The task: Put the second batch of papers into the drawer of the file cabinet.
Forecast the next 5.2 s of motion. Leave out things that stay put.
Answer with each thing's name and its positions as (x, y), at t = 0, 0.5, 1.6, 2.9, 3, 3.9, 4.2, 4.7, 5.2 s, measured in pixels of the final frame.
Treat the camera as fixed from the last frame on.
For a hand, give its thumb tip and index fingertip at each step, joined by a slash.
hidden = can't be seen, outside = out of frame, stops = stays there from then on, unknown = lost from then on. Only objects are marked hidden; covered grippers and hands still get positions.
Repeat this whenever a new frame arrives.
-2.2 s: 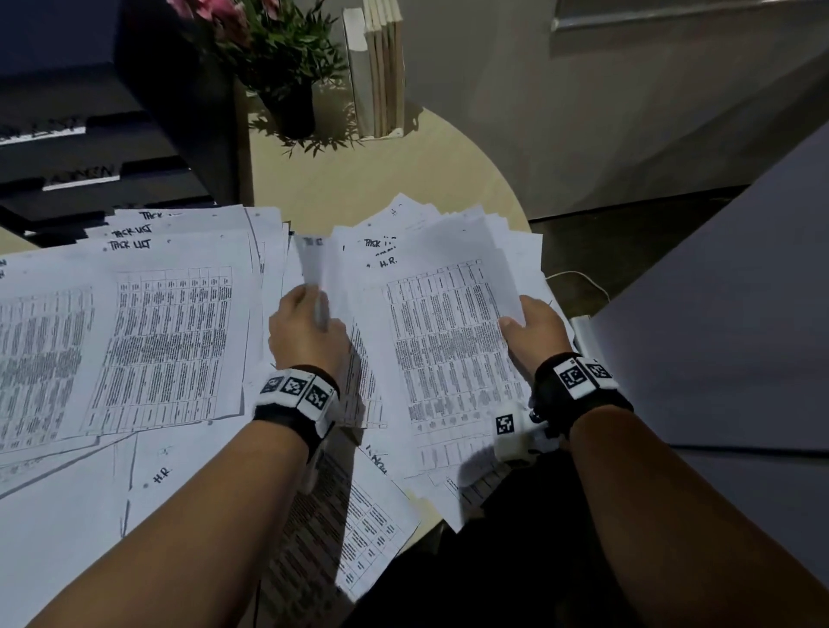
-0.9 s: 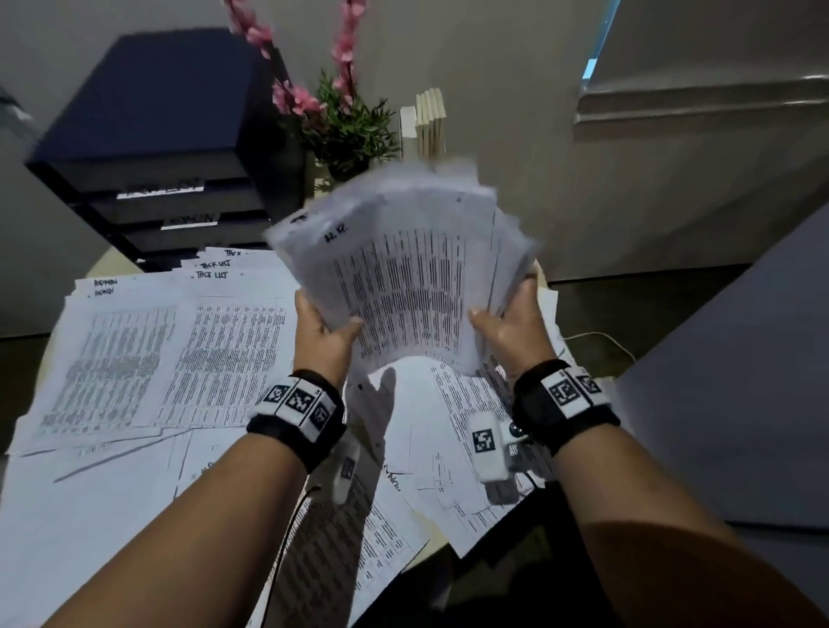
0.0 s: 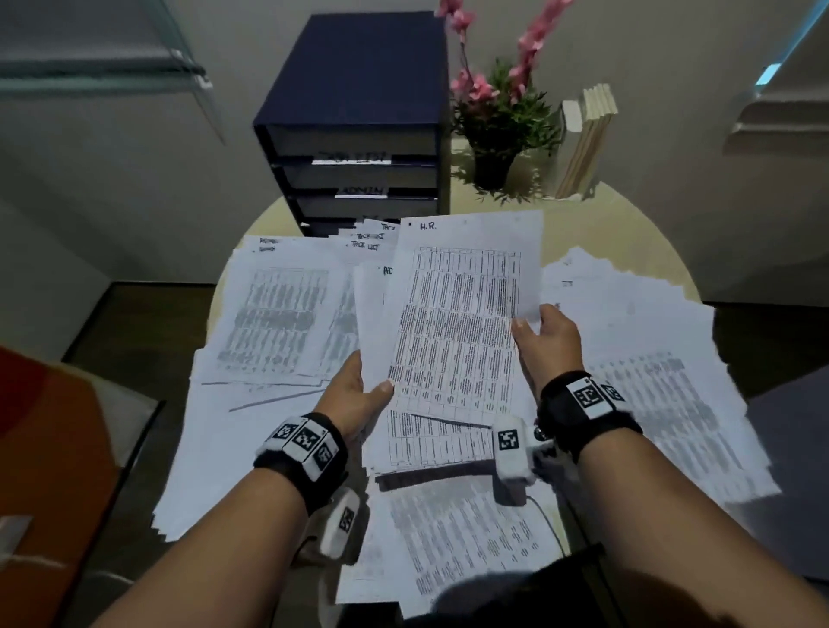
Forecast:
stack of printed papers: (434, 356) (276, 399) (215, 387) (201, 421) (192, 420) (155, 403) (148, 408) (101, 389) (199, 378)
sheet marked H.R.: (460, 321) (264, 375) (334, 524) (274, 469) stops
sheet marked ADMIN: hidden (248, 333) (225, 388) (263, 406) (253, 414) (262, 353) hidden hidden hidden
sheet marked ADMIN: hidden hidden hidden hidden hidden (186, 400) (250, 380) (294, 317) (296, 257)
sheet marked TASK LIST: hidden hidden hidden hidden hidden hidden hidden (133, 384) (245, 375)
left hand: (389, 383)/(386, 352) (235, 418)/(239, 387) (166, 418)/(162, 412) (162, 452)/(150, 426) (161, 449)/(150, 424) (130, 440)/(120, 423) (124, 439)/(116, 416) (68, 446)/(47, 426) (150, 413)/(140, 392)
right hand: (516, 317)/(514, 318) (404, 378)/(398, 385) (372, 487)/(377, 438) (335, 408)/(318, 396) (337, 403)/(320, 398) (309, 350)/(317, 352) (283, 354)/(284, 358) (308, 332)/(304, 301) (290, 356)/(293, 358)

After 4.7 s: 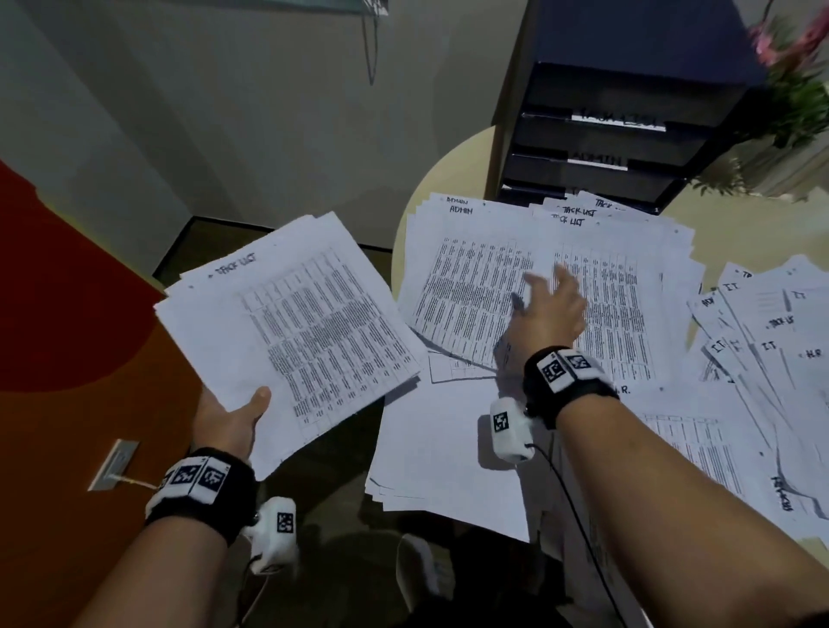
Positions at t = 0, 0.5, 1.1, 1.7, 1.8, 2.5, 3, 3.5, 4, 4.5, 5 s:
stack of printed papers: (295, 337) (418, 343) (461, 327) (437, 318) (432, 318) (308, 311) (401, 319) (389, 378) (407, 383) (369, 359) (330, 302)
sheet marked ADMIN: (473, 287) (490, 222) (490, 222) hidden hidden hidden hidden hidden hidden hidden hidden
sheet marked TASK LIST: (311, 334) (442, 344) (609, 314) (630, 299) stops
sheet marked ADMIN: hidden hidden (563, 322) (537, 297) (531, 298) (487, 273) (514, 226) (514, 226) (514, 226) hidden hidden
sheet marked ADMIN: hidden hidden hidden hidden hidden (337, 312) (430, 316) (464, 376) (465, 348) (483, 307) (479, 273)
sheet marked TASK LIST: hidden hidden hidden hidden hidden hidden hidden hidden hidden (391, 364) (354, 301)
left hand: (269, 393)/(244, 368) (363, 372)/(348, 347) (425, 346)/(405, 324) (398, 339)/(377, 322) (394, 338)/(379, 322) (276, 358)/(247, 345) (346, 343)/(336, 324) (375, 395)/(374, 357) (384, 378)/(379, 378) (325, 365)/(320, 349) (278, 326)/(271, 338)
right hand: (525, 308)/(524, 274) (520, 334)/(528, 337) (642, 308)/(647, 274) (521, 324)/(526, 317) (526, 322)/(535, 307) (543, 320)/(520, 300) (489, 316)/(489, 311) (533, 374)/(534, 371) (533, 385)/(542, 375) (565, 319)/(544, 304) (484, 319)/(491, 300)

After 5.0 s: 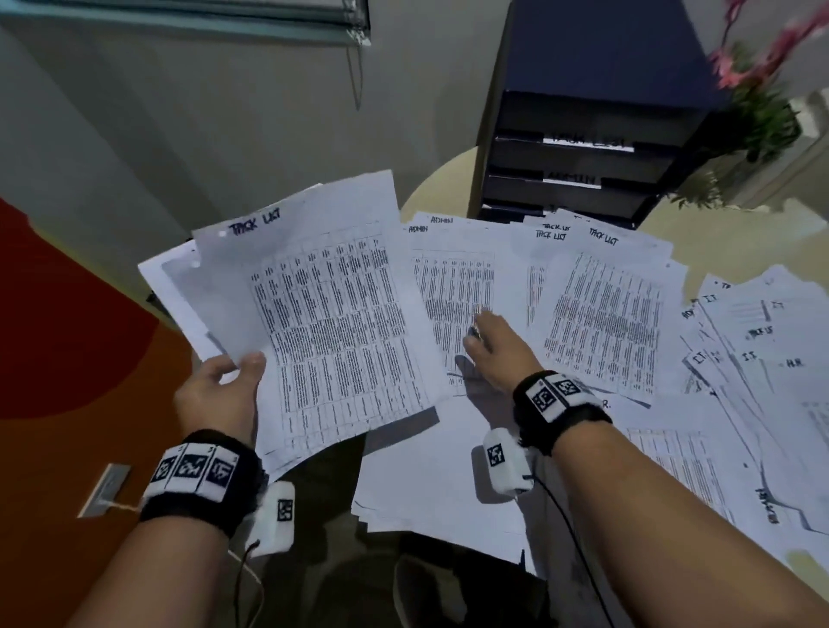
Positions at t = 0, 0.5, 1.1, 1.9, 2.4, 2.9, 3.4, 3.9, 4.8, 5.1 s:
stack of printed papers: (311, 324) (442, 356) (482, 354) (335, 346) (363, 319) (471, 413) (453, 451) (467, 453) (460, 407) (432, 415)
sheet marked TASK LIST: (330, 324) (530, 338) (619, 307) (620, 318) stops
sheet marked ADMIN: hidden (462, 338) (555, 354) (445, 333) (518, 316) stops
sheet marked H.R.: hidden hidden (445, 282) (332, 346) (372, 328) (499, 424) (541, 468) (543, 457) (682, 498) (688, 491)
sheet marked H.R.: hidden hidden hidden hidden hidden hidden (474, 471) (483, 430) (525, 493) (529, 484)
left hand: (259, 349)/(252, 361) (423, 348)/(417, 357) (446, 344)/(438, 340) (324, 359)/(332, 340) (309, 348)/(253, 278) (419, 397)/(418, 395) (437, 452)/(429, 438) (453, 452)/(443, 446) (418, 408)/(401, 381) (381, 404)/(385, 390)
right hand: (465, 337)/(473, 317) (581, 342)/(577, 343) (664, 322)/(686, 271) (512, 326)/(511, 332) (431, 333)/(435, 323) (559, 410)/(556, 394) (620, 467)/(623, 473) (614, 473)/(620, 469) (585, 449)/(592, 414) (573, 433)/(571, 425)

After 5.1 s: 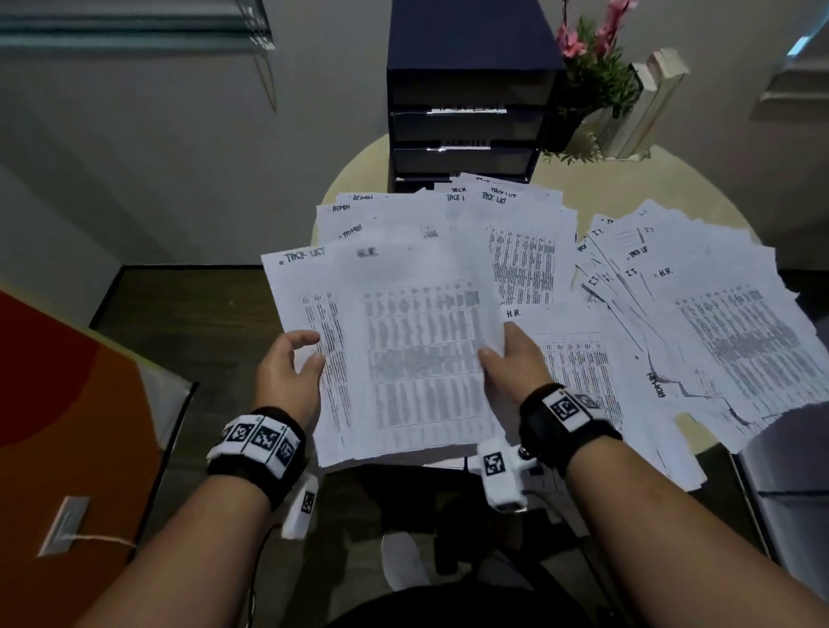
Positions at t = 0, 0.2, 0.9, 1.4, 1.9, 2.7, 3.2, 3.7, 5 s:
stack of printed papers: (369, 356) (366, 367) (388, 339) (422, 267) (406, 263) (491, 246) stops
sheet marked ADMIN: (389, 218) (389, 218) (389, 218) (389, 218) (341, 247) (368, 259) (367, 249) stops
sheet marked H.R.: (421, 350) (493, 366) (543, 368) stops
stack of blank sheets marked I.T.: (407, 431) (407, 431) (407, 431) (407, 431) (407, 431) (407, 431) (392, 394) (372, 385) (406, 366)
left hand: (320, 351)/(321, 337) (324, 367)/(316, 349) (344, 393)/(319, 350) (327, 313)/(318, 293) (347, 312)/(326, 296) (386, 323)/(389, 292) (342, 376)/(325, 375) (337, 368)/(332, 352) (358, 366)/(325, 327)
right hand: (487, 346)/(484, 339) (559, 365)/(556, 362) (455, 348)/(455, 351) (491, 269)/(495, 275) (469, 259)/(469, 268) (500, 297)/(489, 284) (436, 362)/(405, 334) (419, 344)/(408, 316) (489, 357)/(493, 325)

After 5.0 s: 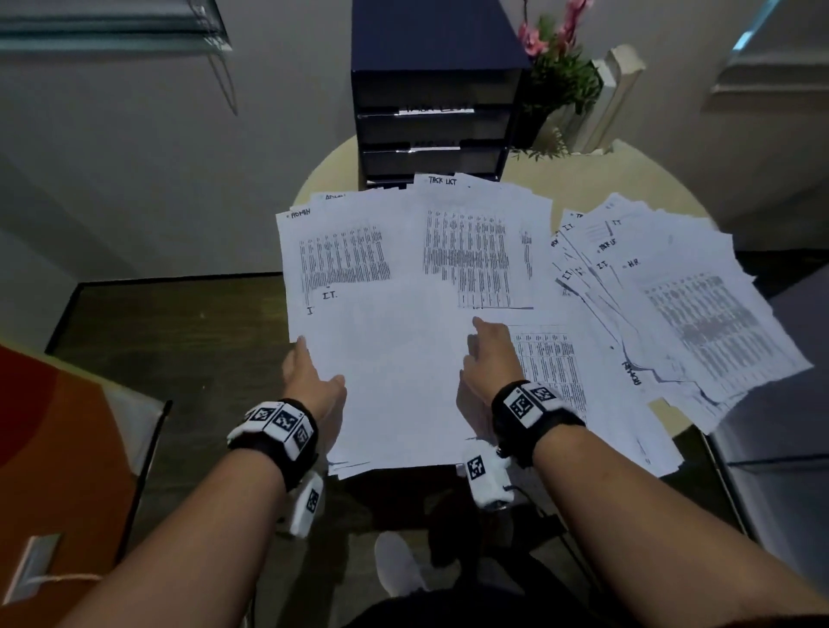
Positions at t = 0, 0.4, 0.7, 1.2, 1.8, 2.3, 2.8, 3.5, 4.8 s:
stack of blank sheets marked I.T.: (389, 373) (392, 353) stops
fanned pile of mixed papers: (667, 304) (667, 304) (667, 304) (654, 304) (637, 308) (622, 308) (660, 283) (659, 288) (663, 292)
left hand: (340, 376)/(303, 339) (437, 312)/(404, 263) (556, 289)/(523, 246) (581, 328)/(575, 280) (573, 342)/(554, 283) (574, 343)/(552, 283) (620, 285)/(601, 272) (642, 278)/(635, 274) (614, 264)/(596, 262)
right hand: (471, 358)/(473, 326) (598, 331)/(595, 315) (712, 310)/(711, 298) (746, 283)/(763, 268) (717, 284)/(714, 284) (691, 284)/(699, 268) (736, 272)/(742, 252) (716, 271)/(727, 252) (735, 269)/(729, 267)

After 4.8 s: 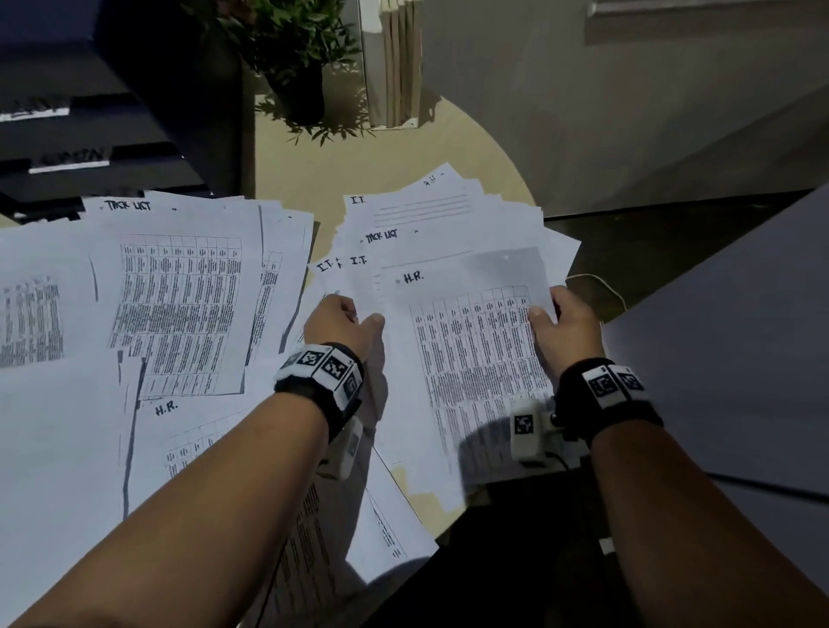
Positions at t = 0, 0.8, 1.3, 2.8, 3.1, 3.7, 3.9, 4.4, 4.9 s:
fanned pile of mixed papers: (453, 337) (452, 327) (444, 320) (445, 297) (452, 277) (487, 262) (499, 259) (489, 255) (421, 253)
few sheets marked I.T. and H.R.: (376, 324) (360, 329) (295, 345) (354, 410) (389, 395) (364, 365) (376, 382) (383, 386) (387, 388)
left hand: (374, 311)/(352, 309) (356, 345)/(343, 332) (234, 339)/(225, 344) (308, 371)/(291, 375) (321, 331)/(319, 332) (303, 366)/(293, 335) (302, 340)/(297, 340) (314, 344)/(307, 306) (321, 355)/(275, 314)
right hand: (535, 308)/(533, 302) (523, 317)/(521, 313) (501, 294)/(508, 291) (507, 305)/(517, 286) (501, 302)/(502, 308) (474, 322)/(490, 296) (481, 321)/(490, 315) (482, 308)/(485, 299) (489, 242)/(494, 208)

